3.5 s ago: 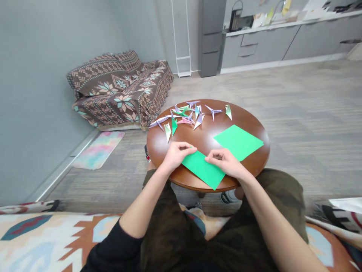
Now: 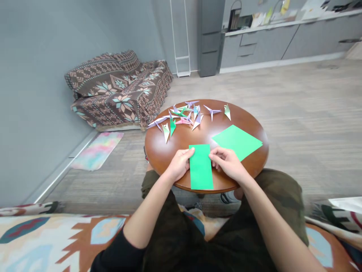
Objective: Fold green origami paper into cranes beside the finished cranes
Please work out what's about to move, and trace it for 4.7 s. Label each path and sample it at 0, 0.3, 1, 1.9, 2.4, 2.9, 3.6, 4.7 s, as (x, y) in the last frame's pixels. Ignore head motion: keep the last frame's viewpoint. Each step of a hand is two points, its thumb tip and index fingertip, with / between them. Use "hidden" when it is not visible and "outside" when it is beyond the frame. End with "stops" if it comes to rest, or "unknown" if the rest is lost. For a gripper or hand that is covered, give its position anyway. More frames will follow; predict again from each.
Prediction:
folded green origami sheet: (201, 167) (202, 168) (205, 156) (206, 157) (199, 153) (207, 140) (200, 141) (202, 154)
left hand: (199, 149)/(204, 155) (199, 150)/(205, 155) (201, 153)/(202, 146) (209, 166)/(207, 156) (195, 147)/(194, 146) (196, 131)/(200, 132) (194, 134)/(199, 136) (199, 137)/(202, 141)
right hand: (207, 155)/(210, 159) (208, 155)/(212, 161) (211, 150)/(216, 158) (214, 146)/(221, 156) (209, 147)/(210, 145) (212, 138)/(213, 138) (210, 146)/(208, 138) (207, 145)/(206, 153)

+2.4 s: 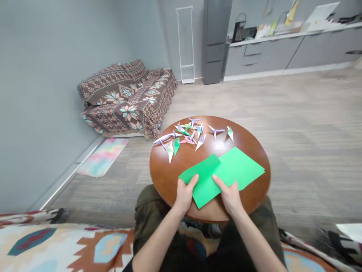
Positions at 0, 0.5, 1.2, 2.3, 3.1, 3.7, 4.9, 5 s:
folded green origami sheet: (204, 180) (212, 166) (204, 167) (206, 182) (206, 187) (211, 199) (199, 179) (199, 179)
left hand: (199, 174)/(198, 171) (201, 159)/(205, 157) (199, 160)/(203, 160) (204, 165)/(206, 167) (201, 167)/(202, 169) (211, 177)/(209, 177) (199, 172)/(205, 175) (199, 172)/(204, 176)
right hand: (213, 175)/(214, 170) (216, 165)/(217, 162) (214, 174)/(212, 164) (211, 173)/(210, 180) (210, 174)/(216, 184) (205, 178)/(213, 187) (203, 165)/(206, 169) (203, 164)/(206, 169)

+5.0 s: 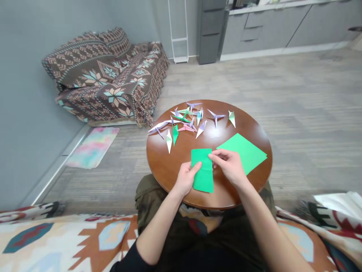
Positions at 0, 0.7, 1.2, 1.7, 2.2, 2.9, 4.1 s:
folded green origami sheet: (203, 170) (207, 173) (209, 178) (208, 179) (208, 179) (207, 177) (208, 168)
left hand: (203, 163)/(207, 165) (209, 167)/(209, 167) (213, 173)/(212, 171) (213, 175)/(211, 174) (212, 174)/(212, 173) (212, 173)/(212, 169) (206, 171)/(206, 161)
right hand: (208, 155)/(209, 159) (208, 154)/(210, 158) (212, 157)/(214, 161) (213, 158)/(215, 164) (212, 158)/(215, 164) (213, 156)/(213, 162) (213, 162)/(219, 161)

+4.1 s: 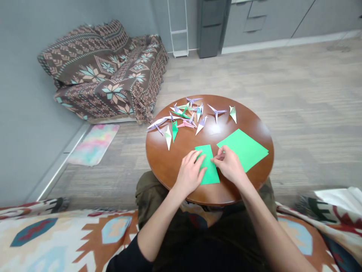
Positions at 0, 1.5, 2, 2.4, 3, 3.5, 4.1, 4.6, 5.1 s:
folded green origami sheet: (207, 165) (204, 160) (204, 160) (204, 161) (202, 162) stops
left hand: (205, 168)/(206, 157) (209, 170)/(208, 153) (209, 172)/(208, 153) (204, 168)/(204, 151) (202, 168)/(201, 149) (195, 156)/(198, 146) (194, 161)/(194, 165) (195, 175)/(198, 175) (189, 169)/(197, 162)
right hand: (212, 159)/(218, 157) (212, 169)/(210, 163) (212, 160)/(209, 158) (211, 161)/(205, 155) (202, 159)/(198, 147) (201, 159)/(197, 152) stops

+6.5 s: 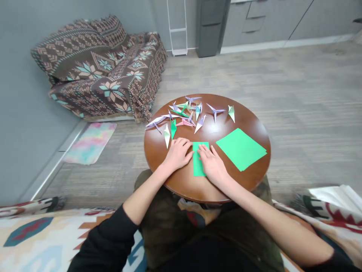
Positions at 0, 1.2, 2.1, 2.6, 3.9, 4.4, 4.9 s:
folded green origami sheet: (200, 159) (200, 159) (202, 160) (200, 154) (207, 166) stops
left hand: (193, 152)/(193, 147) (195, 168)/(192, 173) (200, 166)/(201, 154) (193, 155)/(198, 147) (191, 162)/(193, 148) (202, 159)/(203, 159) (202, 158)/(204, 160)
right hand: (200, 157)/(197, 151) (200, 157)/(197, 152) (220, 150)/(216, 149) (217, 149)/(219, 145) (214, 159)/(215, 162) (209, 161)/(206, 163) (209, 161)/(206, 164)

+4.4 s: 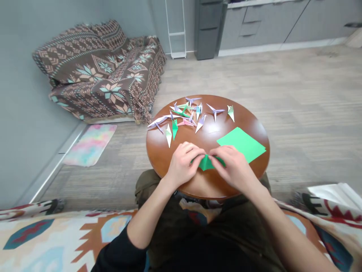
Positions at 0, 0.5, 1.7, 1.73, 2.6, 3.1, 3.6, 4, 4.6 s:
folded green origami sheet: (207, 162) (207, 162) (208, 167) (207, 166) (211, 168) (210, 171) (212, 171) (214, 174) (214, 176)
left hand: (204, 156)/(206, 156) (204, 155)/(206, 157) (202, 157)/(204, 158) (201, 156)/(202, 157) (203, 159)/(202, 156) (204, 162)/(204, 160) (206, 166)/(203, 167) (213, 172)/(205, 177) (209, 172)/(204, 163)
right hand: (211, 157)/(208, 160) (211, 157)/(208, 161) (210, 158)/(211, 161) (211, 158)/(211, 161) (216, 156)/(220, 154) (215, 158)/(215, 161) (213, 162)/(215, 164) (212, 165)/(213, 168) (217, 167)/(218, 168)

